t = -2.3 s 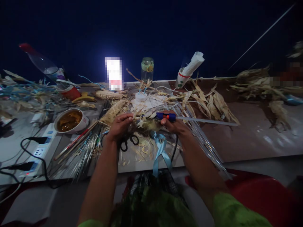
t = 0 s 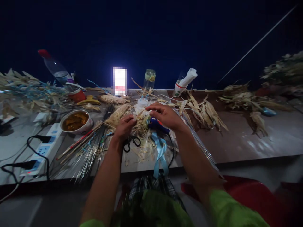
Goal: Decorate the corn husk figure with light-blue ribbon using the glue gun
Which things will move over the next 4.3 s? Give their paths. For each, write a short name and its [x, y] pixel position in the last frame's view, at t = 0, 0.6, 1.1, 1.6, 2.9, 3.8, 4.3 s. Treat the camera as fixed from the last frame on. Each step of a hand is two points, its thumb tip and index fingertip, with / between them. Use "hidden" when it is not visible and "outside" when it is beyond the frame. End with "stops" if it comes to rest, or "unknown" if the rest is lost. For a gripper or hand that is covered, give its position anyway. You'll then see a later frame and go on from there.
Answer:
small corn husk figure: [137, 116] [140, 117] [139, 117] [139, 117] [140, 114] stops
right hand: [149, 112]/[146, 110] [142, 111]/[142, 115] [141, 111]/[141, 115] [140, 112]/[140, 117] [140, 118]/[141, 115] [140, 118]/[143, 115] [142, 117]/[143, 118]

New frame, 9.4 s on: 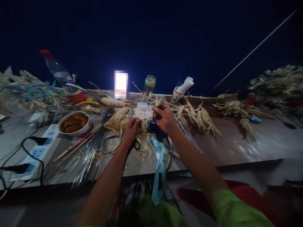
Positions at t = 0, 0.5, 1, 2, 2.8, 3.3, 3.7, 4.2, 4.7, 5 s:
small corn husk figure: [156, 104] [144, 112] [132, 112] [140, 115] [135, 115] [143, 126] [140, 123] [146, 132] [149, 133] [150, 132]
light-blue ribbon: [159, 163] [159, 163] [159, 163] [172, 154] [169, 144] [164, 160] [184, 145] [173, 167] [176, 157] [176, 157]
left hand: [140, 120]/[141, 122] [142, 121]/[141, 119] [135, 117]/[132, 117] [141, 120]/[139, 121] [139, 122]/[137, 121] [143, 132]/[144, 130] [140, 126]/[137, 126] [144, 137]/[144, 134] [146, 135]/[145, 133] [146, 133]/[145, 132]
right hand: [155, 109]/[157, 108] [143, 117]/[145, 116] [156, 125]/[153, 124] [181, 127]/[181, 129] [172, 127]/[171, 123] [161, 132]/[153, 124] [199, 141]/[188, 135] [166, 133]/[157, 128] [176, 126]/[171, 118] [147, 135]/[141, 130]

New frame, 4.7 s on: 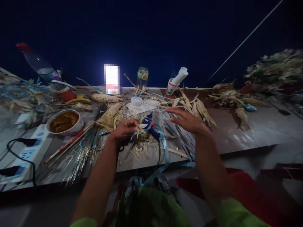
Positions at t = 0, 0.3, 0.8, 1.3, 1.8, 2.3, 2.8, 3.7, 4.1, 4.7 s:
small corn husk figure: [141, 128] [142, 126] [136, 121] [134, 113] [132, 111] [133, 109] [135, 109] [137, 111] [136, 111] [139, 112]
light-blue ribbon: [165, 148] [165, 148] [164, 148] [165, 150] [166, 153] [140, 110] [143, 109] [143, 111] [141, 115] hidden
left hand: [137, 130]/[136, 128] [137, 128]/[136, 128] [135, 124]/[134, 123] [135, 118]/[132, 117] [133, 116]/[130, 115] [133, 116]/[130, 115] [135, 117]/[132, 114] [137, 117]/[135, 113] [136, 117]/[134, 114] [140, 120]/[140, 110]
right hand: [168, 119]/[164, 112] [138, 130]/[133, 125] [153, 126]/[150, 122] [147, 121]/[146, 118] [139, 116]/[139, 114] [139, 113]/[140, 109] [139, 113]/[140, 108] [139, 114]/[139, 110] [139, 115]/[139, 115] [139, 115]/[138, 114]

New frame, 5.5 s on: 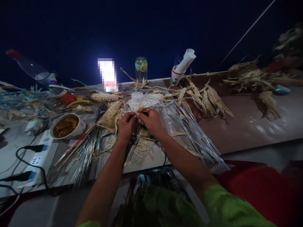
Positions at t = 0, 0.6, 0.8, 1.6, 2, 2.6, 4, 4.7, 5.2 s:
small corn husk figure: [137, 109] [138, 109] [136, 109] [122, 106] [121, 105] [124, 107] [128, 109] [132, 110] [127, 108]
light-blue ribbon: hidden hidden hidden [161, 136] [161, 136] [162, 133] [150, 126] [152, 132] [151, 129]
left hand: [137, 116]/[135, 114] [138, 116]/[135, 115] [137, 117]/[132, 114] [124, 113]/[121, 111] [124, 113]/[121, 111] [127, 114]/[124, 112] [130, 115]/[127, 115] [133, 117]/[130, 115] [129, 116]/[126, 114]
right hand: [137, 113]/[138, 114] [139, 115]/[138, 114] [136, 115]/[136, 115] [124, 147]/[128, 141] [128, 141]/[130, 137] [150, 102]/[149, 104] [150, 104]/[151, 111] [152, 112]/[147, 110] [156, 106]/[154, 110]

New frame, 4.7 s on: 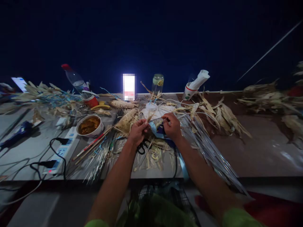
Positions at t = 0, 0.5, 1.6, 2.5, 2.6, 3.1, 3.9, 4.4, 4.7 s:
blue hot glue gun: [161, 131] [161, 131] [161, 131] [162, 131] [162, 130] [216, 98] [166, 121] [165, 123] [163, 125]
small corn husk figure: [149, 117] [144, 115] [147, 118] [132, 132] [132, 134] [130, 118] [145, 124] [144, 127] [142, 129]
light-blue ribbon: [166, 140] [165, 137] [183, 159] [163, 146] [164, 144] [161, 137] [172, 157] stops
left hand: [149, 123]/[146, 121] [146, 122]/[142, 120] [148, 122]/[145, 121] [135, 138]/[134, 133] [135, 139]/[134, 134] [135, 123]/[134, 120] [143, 120]/[140, 119] stops
right hand: [166, 121]/[162, 119] [171, 116]/[168, 120] [156, 124]/[156, 125] [158, 139]/[164, 134] [160, 138]/[165, 135] [217, 92]/[210, 94] [163, 125]/[156, 124] [159, 128]/[154, 125] [158, 131]/[154, 126]

